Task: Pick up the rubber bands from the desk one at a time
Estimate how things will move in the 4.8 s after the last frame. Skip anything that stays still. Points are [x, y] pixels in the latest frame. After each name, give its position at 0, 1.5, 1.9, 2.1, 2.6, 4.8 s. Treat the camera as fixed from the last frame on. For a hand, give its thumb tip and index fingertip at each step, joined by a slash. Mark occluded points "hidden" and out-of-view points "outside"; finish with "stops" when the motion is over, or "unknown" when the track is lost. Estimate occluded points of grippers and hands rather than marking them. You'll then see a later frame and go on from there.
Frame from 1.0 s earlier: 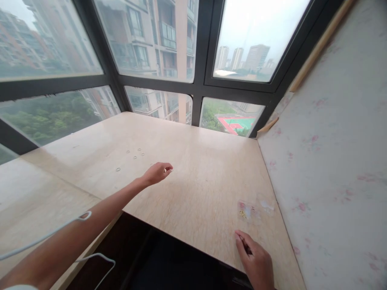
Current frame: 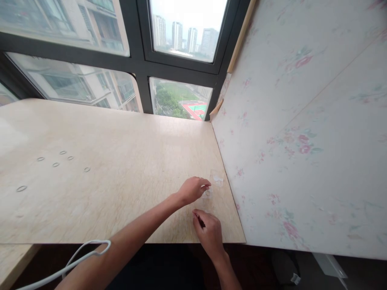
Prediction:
small dark rubber band: [87, 169] [84, 175] [96, 180] [105, 174] [186, 182] hidden
dark rubber band: [22, 188] [22, 188] [22, 188] [22, 188] [22, 188] [14, 192]
right hand: [197, 215]/[191, 213] [83, 176]/[85, 177] [94, 181]/[95, 181] [101, 175]/[101, 176] [178, 180]/[185, 180] unknown

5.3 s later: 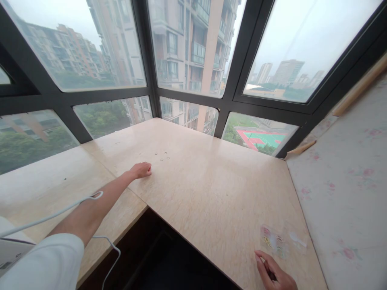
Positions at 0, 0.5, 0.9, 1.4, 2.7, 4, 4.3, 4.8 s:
dark rubber band: [151, 172] [198, 178] [263, 224] [284, 243] hidden hidden hidden hidden
small dark rubber band: [168, 156] [168, 156] [168, 156] [168, 156] [168, 156] [175, 169] [190, 177] [263, 227]
left hand: [150, 172]/[148, 173] [197, 180]/[195, 185] [264, 224]/[263, 225] [283, 242]/[282, 248] [200, 200]/[202, 203] [198, 195]/[199, 199] [197, 192]/[200, 194] [199, 193]/[200, 193]
right hand: [257, 261]/[254, 255] [261, 254]/[255, 251] [264, 253]/[257, 249] [266, 254]/[259, 249] [198, 191]/[196, 191] [175, 170]/[175, 170] [189, 177]/[189, 177] [258, 224]/[257, 228]

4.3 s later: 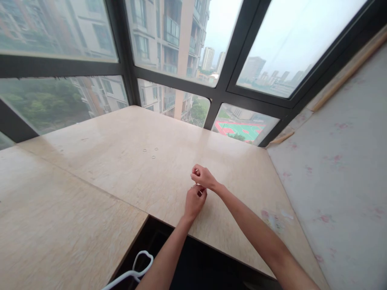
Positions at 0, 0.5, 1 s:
small dark rubber band: [193, 175] [272, 214] [289, 225]
right hand: [193, 175]/[193, 175] [269, 213]/[266, 215] [293, 227]/[286, 225]

